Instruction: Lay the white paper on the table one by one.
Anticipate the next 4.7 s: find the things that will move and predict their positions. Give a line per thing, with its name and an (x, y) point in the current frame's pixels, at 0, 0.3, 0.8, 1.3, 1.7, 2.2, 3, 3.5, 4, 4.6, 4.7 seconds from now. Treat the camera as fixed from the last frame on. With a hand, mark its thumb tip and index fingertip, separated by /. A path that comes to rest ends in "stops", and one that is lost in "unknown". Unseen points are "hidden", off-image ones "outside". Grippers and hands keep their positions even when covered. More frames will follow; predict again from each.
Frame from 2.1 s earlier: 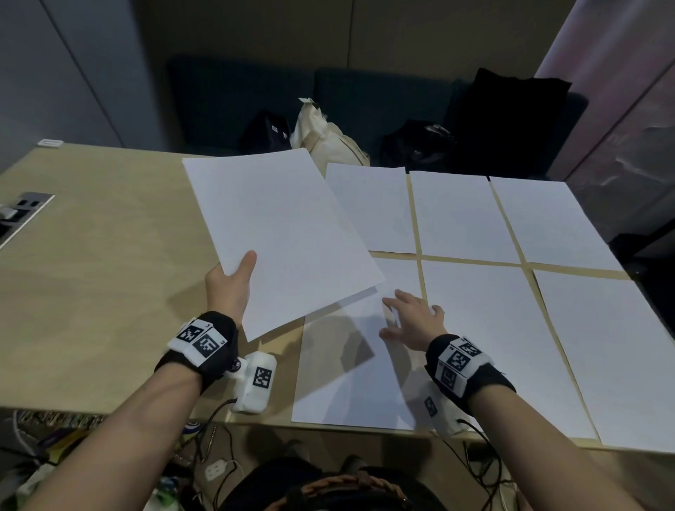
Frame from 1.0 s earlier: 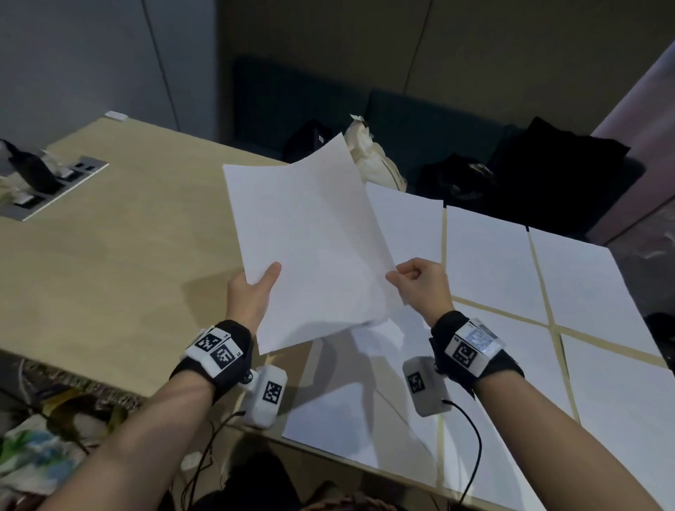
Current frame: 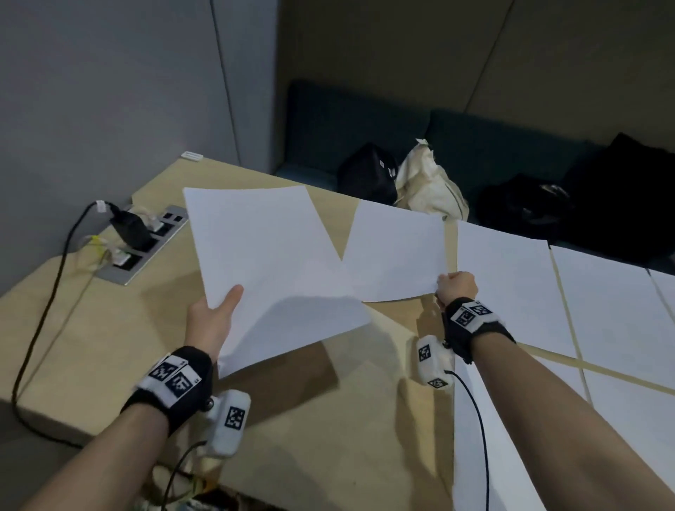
white paper stack, thinning to one sheet: (272, 269) (287, 261) (292, 255) (289, 261) (290, 261) (301, 255) (308, 282) (314, 296) (265, 283) (205, 299) (205, 304)
white paper sheet: (393, 253) (397, 255) (396, 253) (397, 252) (400, 252) (407, 255) stops
white paper sheet: hidden hidden hidden hidden hidden hidden (322, 274) (330, 284) (367, 292) (364, 391) (363, 397)
left hand: (238, 286)/(235, 286) (252, 275)/(251, 277) (257, 267)/(256, 269) (257, 272)/(256, 276) (257, 273)/(259, 275) (268, 268)/(269, 267) (279, 287)/(278, 284) (282, 300)/(284, 298) (237, 307)/(237, 303) (175, 345)/(166, 337) (173, 352)/(162, 345)
right hand: (443, 279)/(438, 288) (443, 282)/(444, 293) (393, 298)/(388, 283) (397, 300)/(393, 294) (398, 300)/(394, 293) (388, 259)/(381, 267) (391, 284)/(395, 293) (412, 297)/(409, 300) (428, 331)/(428, 341) (425, 440)/(431, 458) (427, 448)/(432, 459)

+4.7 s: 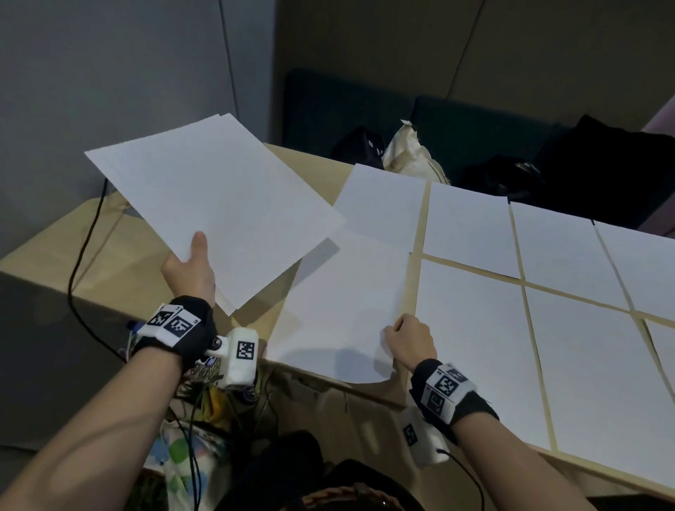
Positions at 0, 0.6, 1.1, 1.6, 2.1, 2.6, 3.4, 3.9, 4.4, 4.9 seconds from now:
white paper stack, thinning to one sheet: (220, 203) (235, 216) (244, 216) (242, 214) (260, 218) (288, 221) (236, 223) (212, 246) (206, 250) (206, 261)
white paper sheet: (344, 306) (344, 323) (350, 316) (350, 313) (350, 319) stops
white paper sheet: hidden hidden hidden hidden hidden (320, 231) (316, 163) (298, 177) stops
left hand: (198, 231)/(188, 236) (209, 238)/(209, 248) (214, 233)/(214, 236) (212, 231)/(212, 236) (228, 231)/(229, 232) (266, 233)/(262, 231) (210, 224)/(210, 227) (182, 247)/(182, 253) (173, 252)/(175, 253) (173, 264)/(172, 268)
right hand: (390, 328)/(393, 335) (364, 323)/(368, 301) (349, 330)/(361, 299) (349, 327)/(361, 297) (360, 294)/(367, 281) (390, 201)/(376, 235) (366, 194)/(357, 186) (321, 194)/(319, 190) (313, 208)/(321, 196) (299, 213)/(302, 216)

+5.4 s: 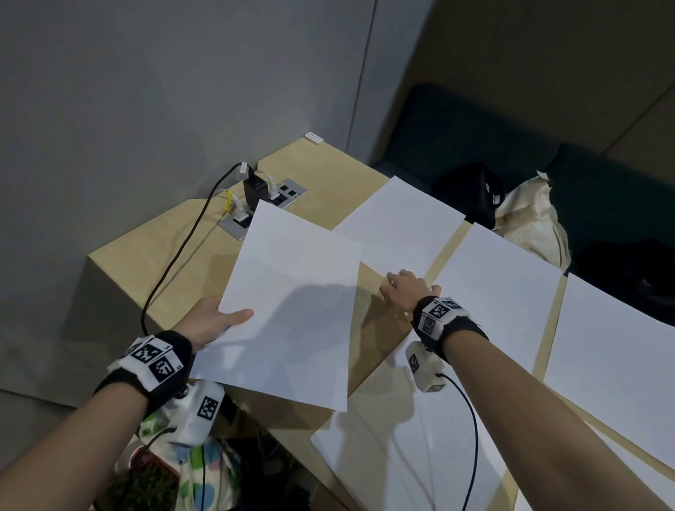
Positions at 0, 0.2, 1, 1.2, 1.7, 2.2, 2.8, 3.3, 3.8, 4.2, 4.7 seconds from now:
white paper stack, thinning to one sheet: (292, 306) (296, 304) (316, 295) (313, 318) (307, 333) (297, 333) (300, 335) (307, 339) stops
left hand: (251, 311)/(251, 308) (257, 307)/(257, 307) (276, 302)/(273, 296) (263, 308)/(264, 280) (275, 327)/(282, 303) (298, 370)/(299, 320) (313, 378)/(312, 327) (319, 383)/(317, 332) (318, 382)/(318, 331) (320, 382)/(318, 330) (323, 375)/(319, 329)
right hand: (390, 284)/(390, 294) (390, 283)/(389, 294) (373, 306)/(390, 274) (377, 320)/(390, 292) (356, 347)/(369, 320) (350, 364)/(360, 340) (388, 386)/(420, 360) (384, 399)/(415, 358) stops

